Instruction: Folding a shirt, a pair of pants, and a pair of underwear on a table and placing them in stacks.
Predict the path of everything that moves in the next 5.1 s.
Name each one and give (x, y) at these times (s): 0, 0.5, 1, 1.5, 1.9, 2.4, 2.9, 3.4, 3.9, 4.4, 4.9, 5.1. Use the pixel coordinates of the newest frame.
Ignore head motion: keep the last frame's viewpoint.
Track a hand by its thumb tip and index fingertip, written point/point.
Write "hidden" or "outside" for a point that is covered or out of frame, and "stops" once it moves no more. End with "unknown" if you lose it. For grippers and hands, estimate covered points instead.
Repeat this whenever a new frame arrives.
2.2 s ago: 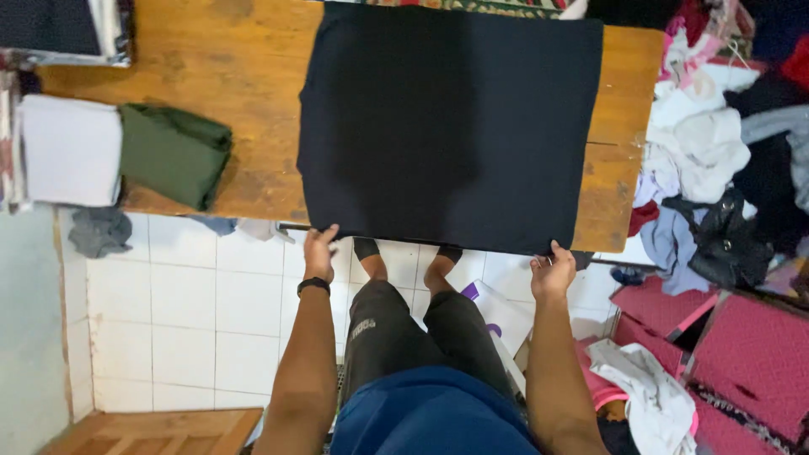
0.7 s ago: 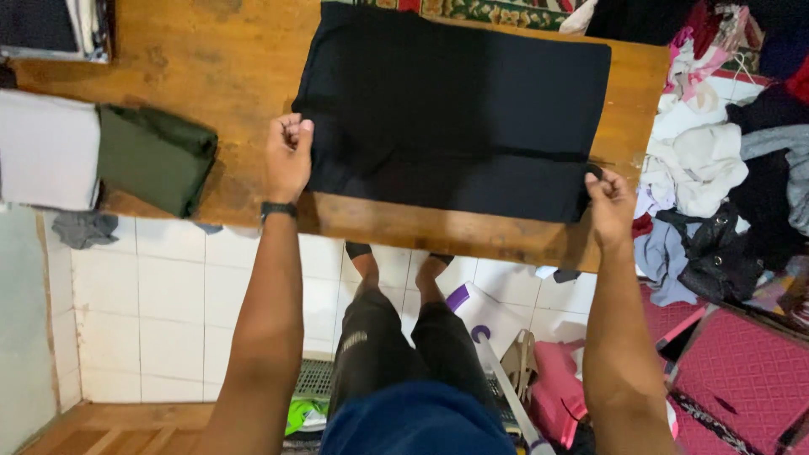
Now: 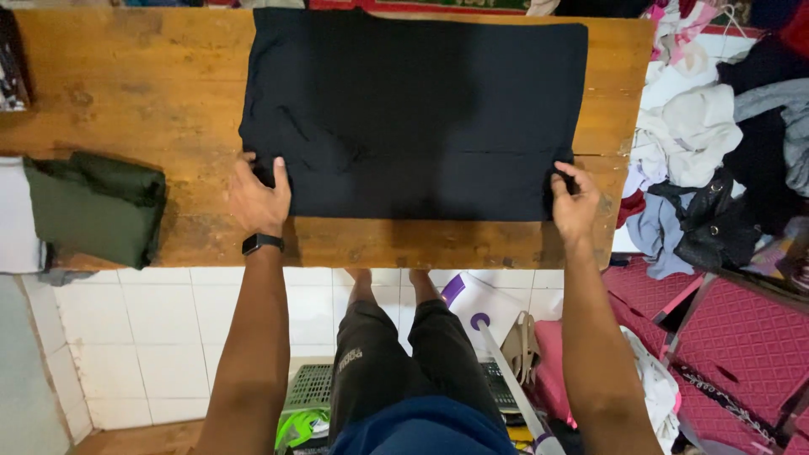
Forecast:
black T-shirt with small print: (415, 120) (413, 116) (415, 120) (404, 121) (400, 120) (393, 129) (386, 122) (387, 118) (389, 125) (416, 134) (422, 144) (429, 142)
left hand: (272, 155)/(251, 154) (261, 145)/(253, 144) (251, 179)/(243, 184) (350, 196)/(276, 199) (372, 211)/(285, 194) (368, 214)/(286, 192) (370, 213)/(287, 190) (361, 214)/(306, 201) (329, 202)/(272, 193) (352, 187)/(310, 157) (315, 137)/(284, 122) (286, 41)/(251, 12)
right hand: (559, 175)/(559, 164) (563, 168)/(567, 146) (568, 189)/(571, 170) (507, 176)/(526, 147) (386, 186)/(372, 158) (347, 89)/(348, 57) (320, 102)/(321, 93) (340, 199)/(328, 194) (358, 204)/(344, 191) (496, 187)/(520, 160) (543, 143)/(560, 121) (573, 69)/(584, 29)

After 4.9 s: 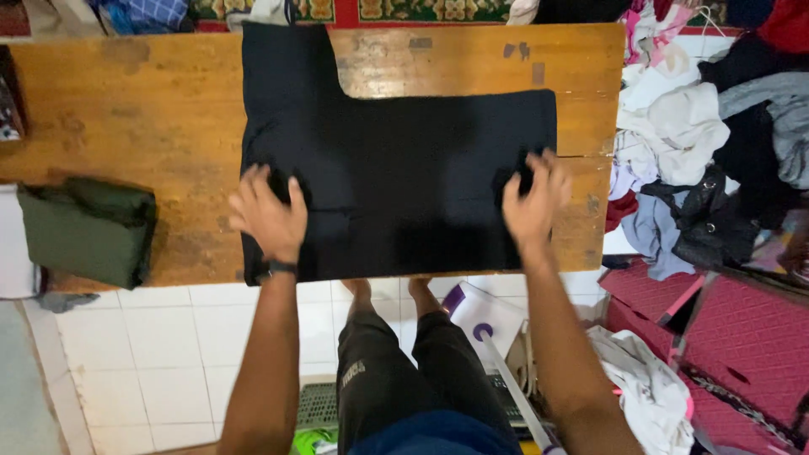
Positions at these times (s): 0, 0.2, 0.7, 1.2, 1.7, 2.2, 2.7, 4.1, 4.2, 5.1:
black T-shirt with small print: (398, 183) (406, 180) (398, 185) (402, 217) (400, 219) (396, 214) (388, 212) (407, 223) (402, 226) (381, 220)
left hand: (296, 181)/(266, 168) (267, 94)/(233, 71) (247, 104)/(244, 106) (261, 252)/(256, 249) (275, 256)/(261, 254) (268, 251)/(252, 254) (261, 214)/(256, 211) (342, 229)/(315, 191) (319, 226)/(290, 190) (299, 262)/(269, 246)
right hand: (513, 177)/(528, 157) (538, 108)/(544, 72) (546, 117)/(550, 105) (563, 225)/(566, 218) (537, 246)/(530, 231) (303, 225)/(311, 211) (336, 213)/(346, 198) (498, 200)/(524, 173) (495, 204)/(518, 175) (501, 240)/(531, 209)

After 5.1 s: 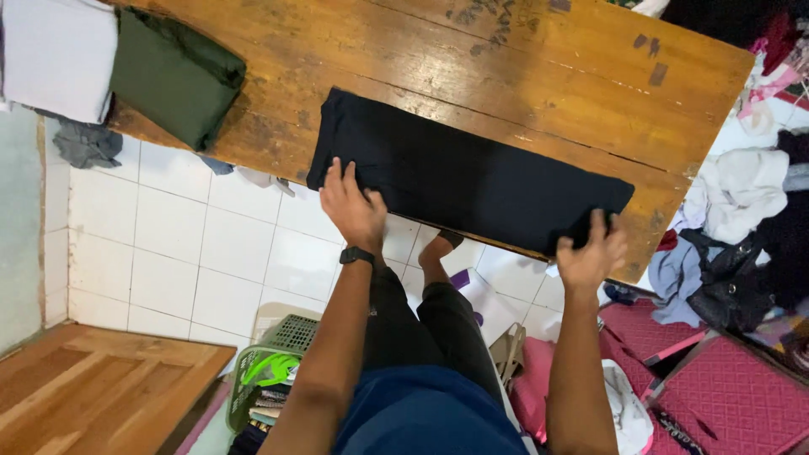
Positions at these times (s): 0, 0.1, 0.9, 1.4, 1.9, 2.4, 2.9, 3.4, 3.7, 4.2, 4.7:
black T-shirt with small print: (465, 174) (474, 174) (471, 178) (476, 173) (480, 180) (469, 173) (435, 162) (437, 156) (431, 152) (388, 147) (387, 135)
left hand: (374, 188)/(353, 161) (359, 188)/(353, 163) (342, 158)/(332, 150) (344, 170)/(340, 164) (404, 159)/(366, 124) (542, 195)/(546, 173) (461, 183)/(455, 130) (466, 178)/(474, 140) (499, 178)/(494, 137) (424, 152)/(417, 123) (315, 114)/(327, 95)
right hand: (569, 236)/(613, 215) (570, 255)/(580, 228) (591, 240)/(587, 230) (579, 247)/(584, 238) (595, 236)/(624, 231) (513, 236)/(532, 213) (494, 210)/(509, 185) (498, 181)/(519, 150) (513, 189)/(520, 197) (419, 165)/(429, 144) (402, 147)/(418, 119)

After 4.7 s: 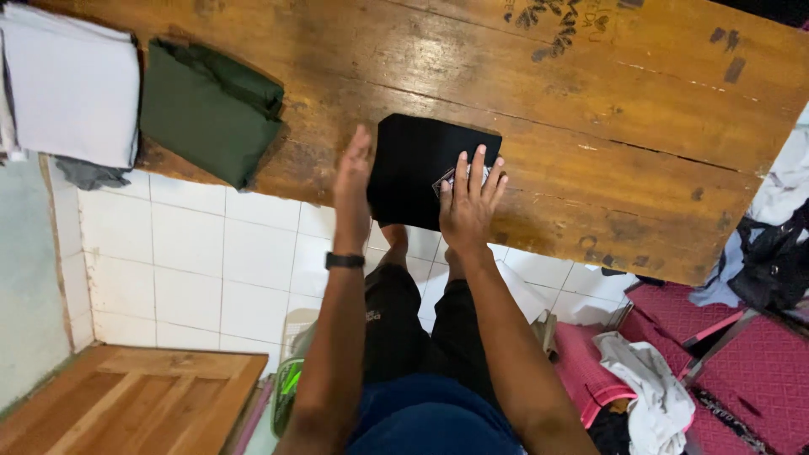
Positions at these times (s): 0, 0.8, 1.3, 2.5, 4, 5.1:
black T-shirt with small print: (430, 171) (478, 245) outside outside hidden hidden
left hand: (361, 162)/(368, 136) (435, 191)/(466, 173) (437, 288)/(500, 256) outside unknown
right hand: (447, 183)/(464, 153) (435, 315)/(442, 314) outside outside unknown

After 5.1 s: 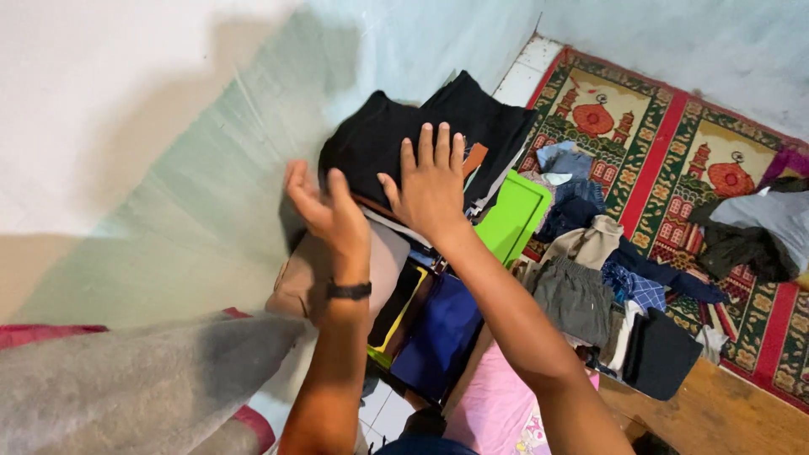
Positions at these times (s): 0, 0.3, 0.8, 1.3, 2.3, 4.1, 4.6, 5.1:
black T-shirt with small print: (389, 149) (388, 145) (391, 130) (387, 132) (388, 137) hidden hidden hidden
left hand: (328, 170)/(315, 164) (395, 146)/(380, 114) (453, 168)/(459, 119) (446, 177)/(454, 123) (422, 318)/(425, 300) outside outside outside
right hand: (384, 174)/(410, 137) (409, 157)/(421, 128) (453, 171)/(468, 147) (447, 187)/(457, 166) (462, 265)/(475, 247) outside outside outside

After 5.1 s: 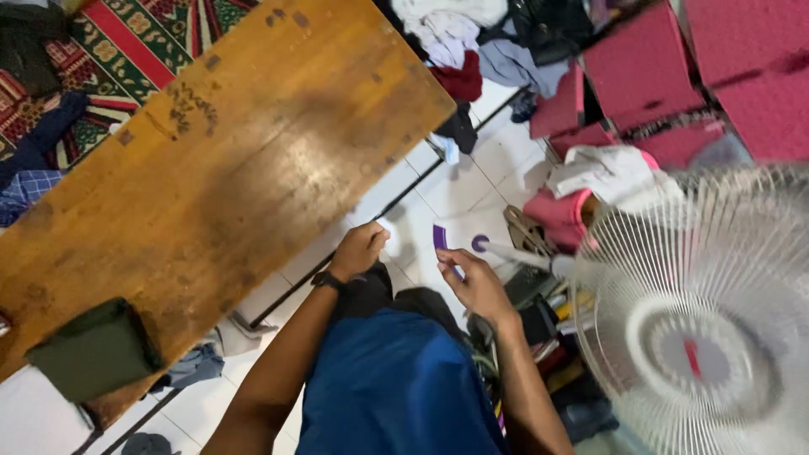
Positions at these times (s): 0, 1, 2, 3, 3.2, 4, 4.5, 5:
dark red underwear: (460, 80) (466, 66) outside (213, 132) (180, 121) (149, 84) (166, 29) (170, 92)
left hand: (387, 234)/(383, 239) (408, 27)/(403, 31) (420, 14)/(413, 16) (117, 93)/(88, 66) (76, 113)/(49, 100) (11, 78)/outside (70, 119)/(85, 104) outside
right hand: (440, 269)/(438, 255) (454, 93)/(457, 84) (520, 14)/(526, 12) (284, 91)/(268, 58) (228, 54)/(226, 50) outside outside outside

